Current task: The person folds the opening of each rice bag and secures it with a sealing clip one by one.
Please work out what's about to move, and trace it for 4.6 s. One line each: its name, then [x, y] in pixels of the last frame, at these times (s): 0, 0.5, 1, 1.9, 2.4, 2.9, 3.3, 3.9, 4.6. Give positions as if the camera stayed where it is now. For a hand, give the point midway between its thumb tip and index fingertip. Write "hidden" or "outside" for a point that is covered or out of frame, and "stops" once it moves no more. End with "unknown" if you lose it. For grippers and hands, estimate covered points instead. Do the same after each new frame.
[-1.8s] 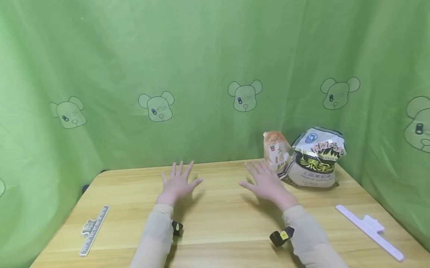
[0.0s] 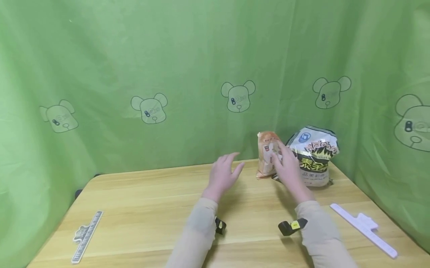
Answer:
small orange and white rice bag: [268, 155] [268, 155] [270, 154] [269, 155] [259, 158] [251, 161] [244, 163] [235, 166] [225, 171]
left hand: [251, 157] [260, 151] [266, 143] [268, 145] [260, 148] [250, 151] [243, 152] [233, 155] [222, 159]
right hand: [285, 146] [284, 150] [281, 156] [278, 157] [276, 160] [274, 159] [272, 160] [264, 164] [254, 171]

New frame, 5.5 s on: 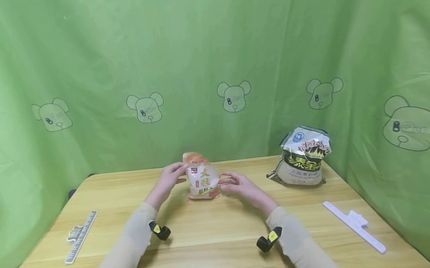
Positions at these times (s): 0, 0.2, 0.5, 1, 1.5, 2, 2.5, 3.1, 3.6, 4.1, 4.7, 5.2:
small orange and white rice bag: [202, 177] [197, 180] [192, 181] [182, 186] [175, 188] [168, 191] [162, 194] stops
left hand: [199, 165] [195, 167] [189, 169] [180, 173] [172, 177] [164, 181] [158, 182] [155, 174] [152, 159] [160, 152] [177, 161] [178, 168]
right hand: [231, 179] [227, 181] [222, 185] [215, 189] [208, 194] [202, 199] [195, 202] [200, 189] [203, 174] [196, 167] [187, 175] [187, 180]

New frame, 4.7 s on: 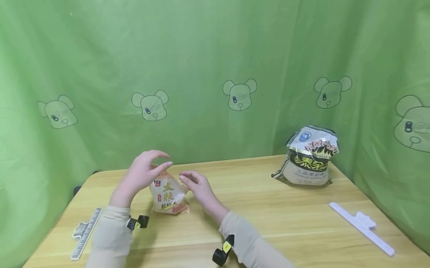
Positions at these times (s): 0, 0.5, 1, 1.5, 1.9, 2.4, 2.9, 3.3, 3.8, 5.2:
left hand: [182, 160] [183, 166] [180, 169] [179, 171] [176, 171] [174, 176] [173, 185] [173, 184] [174, 177] [175, 172]
right hand: [191, 174] [192, 179] [190, 183] [191, 184] [191, 184] [187, 185] [180, 188] [182, 188] [189, 186] [201, 187]

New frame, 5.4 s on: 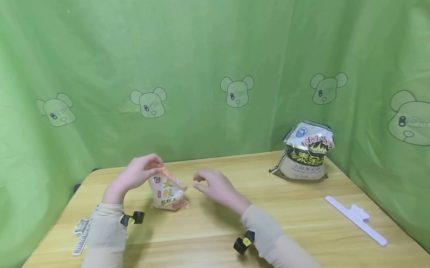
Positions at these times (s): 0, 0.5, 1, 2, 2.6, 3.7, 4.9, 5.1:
right hand: [204, 181] [221, 183] [249, 185] [300, 185] [327, 182] [351, 206] [348, 204] [346, 204]

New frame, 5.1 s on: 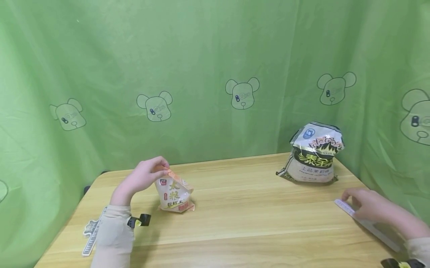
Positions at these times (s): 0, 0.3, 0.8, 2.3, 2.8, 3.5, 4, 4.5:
lavender sealing clip: [367, 223] [363, 220] [348, 200] [287, 172] [259, 172] [225, 174] [207, 186] [204, 188]
right hand: [357, 207] [353, 204] [341, 190] [291, 170] [265, 170] [232, 169] [214, 178] [210, 178]

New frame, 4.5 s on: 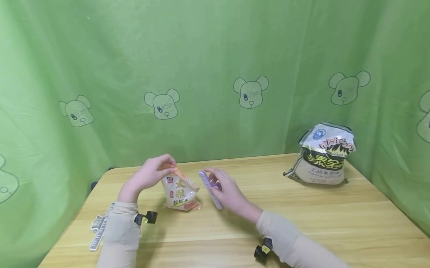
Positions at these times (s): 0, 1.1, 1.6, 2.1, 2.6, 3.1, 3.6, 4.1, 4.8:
right hand: [218, 178] [221, 182] [221, 183] [220, 184] [220, 182] [221, 183] [221, 187] [220, 192] [220, 192]

